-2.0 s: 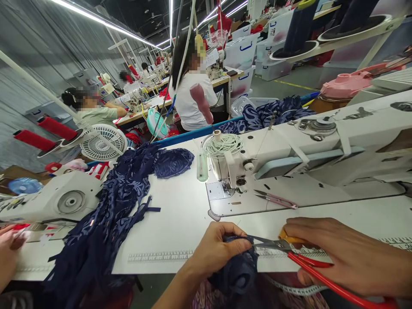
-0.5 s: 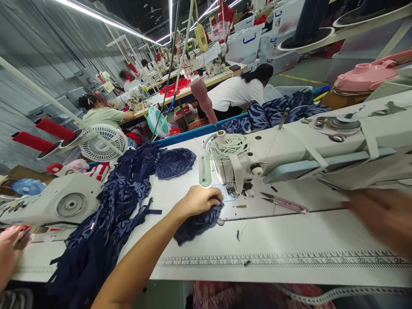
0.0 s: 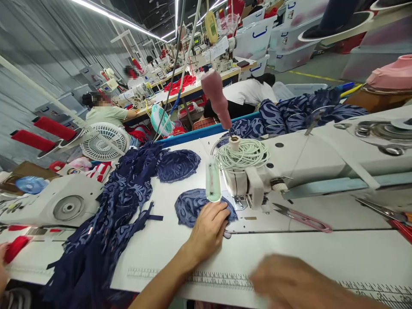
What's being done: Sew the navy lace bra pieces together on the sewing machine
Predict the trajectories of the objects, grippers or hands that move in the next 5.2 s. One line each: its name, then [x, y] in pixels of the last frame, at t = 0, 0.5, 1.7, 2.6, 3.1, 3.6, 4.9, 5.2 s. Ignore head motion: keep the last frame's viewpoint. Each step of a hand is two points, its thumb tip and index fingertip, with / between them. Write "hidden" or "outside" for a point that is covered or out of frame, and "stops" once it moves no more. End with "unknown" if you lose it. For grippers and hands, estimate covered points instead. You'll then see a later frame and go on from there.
navy lace bra cup: [196, 207] [199, 194] [201, 191] [202, 193] [202, 193] [202, 190] [201, 192] [200, 195]
left hand: [225, 222]/[233, 214] [226, 214]/[232, 214] [224, 212]/[234, 212] [247, 223]/[244, 229] [233, 213]/[232, 221] [229, 206]/[233, 210] [227, 216]/[238, 209] [224, 218]/[236, 216]

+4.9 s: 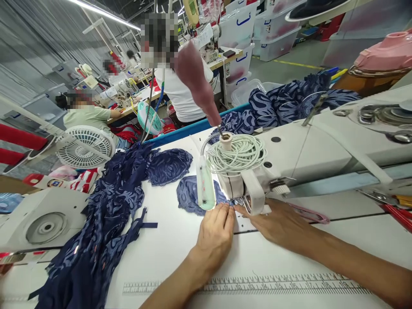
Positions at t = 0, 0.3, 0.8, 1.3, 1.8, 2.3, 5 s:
left hand: [224, 217]/[235, 208] [220, 219]/[233, 216] [220, 216]/[233, 213] [220, 216]/[234, 213] [222, 215]/[235, 209] [221, 214]/[234, 212] [217, 210]/[233, 202]
right hand: [256, 210]/[235, 204] [253, 213]/[237, 204] [254, 212]/[237, 205] [254, 211]/[244, 214] [253, 211]/[237, 205] [250, 211]/[235, 203] [273, 213]/[260, 205]

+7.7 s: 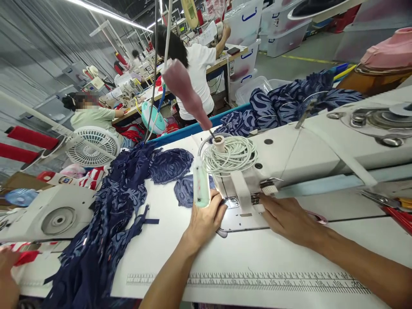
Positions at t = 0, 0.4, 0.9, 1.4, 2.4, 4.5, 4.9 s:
navy lace bra cup: [188, 191] [187, 205] [213, 261] [196, 256] [163, 242] [239, 307] [235, 306]
scissors with red and orange handles: [389, 203] [389, 203] [389, 203] hidden hidden [268, 251] [264, 248]
left hand: [221, 204]/[224, 206] [211, 211]/[212, 213] [210, 242]/[208, 246] [201, 247]/[200, 251] [167, 235]/[175, 237] [231, 264]/[227, 259] [227, 262]/[225, 258]
right hand: [261, 202]/[251, 200] [249, 216]/[239, 215] [211, 246]/[211, 246] [204, 248]/[206, 254] [156, 220]/[161, 215] [279, 293]/[269, 272] [272, 282]/[276, 293]

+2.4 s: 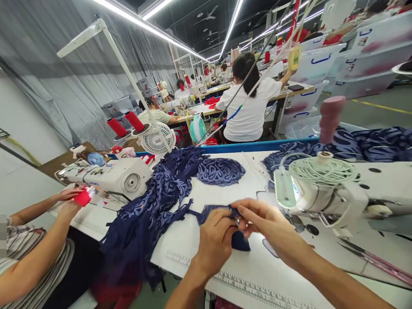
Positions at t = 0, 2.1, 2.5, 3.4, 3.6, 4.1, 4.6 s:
navy lace bra cup: [230, 228] outside outside outside outside outside outside
scissors with red and orange handles: hidden [338, 297] [331, 293] outside stops
left hand: [232, 225]/[240, 230] [318, 271]/[306, 269] [312, 269]/[302, 268] [326, 276]/[318, 277] [326, 277]/[322, 282] [323, 274]/[312, 279] [286, 277]/[279, 276]
right hand: [238, 204]/[229, 205] outside outside [402, 292]/[380, 280] [323, 266]/[318, 278] [324, 276]/[319, 284] [296, 281]/[294, 291]

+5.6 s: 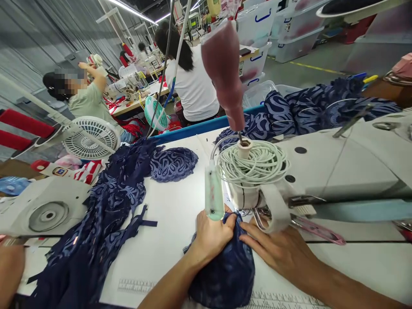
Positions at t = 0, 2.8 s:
navy lace bra cup: [227, 269] [225, 252]
left hand: [230, 216]/[233, 215] [229, 209]/[223, 213]
right hand: [250, 233]/[244, 228] [251, 231]/[237, 218]

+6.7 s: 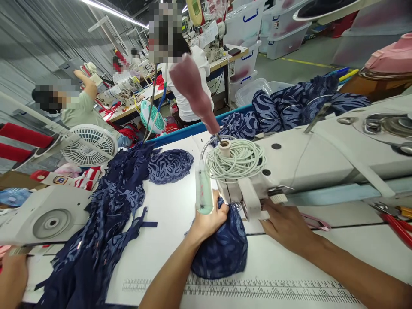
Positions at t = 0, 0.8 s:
navy lace bra cup: [223, 245] outside
left hand: [221, 204]/[221, 207] [221, 243]/[222, 247]
right hand: [265, 208]/[256, 211] [225, 269]/[227, 267]

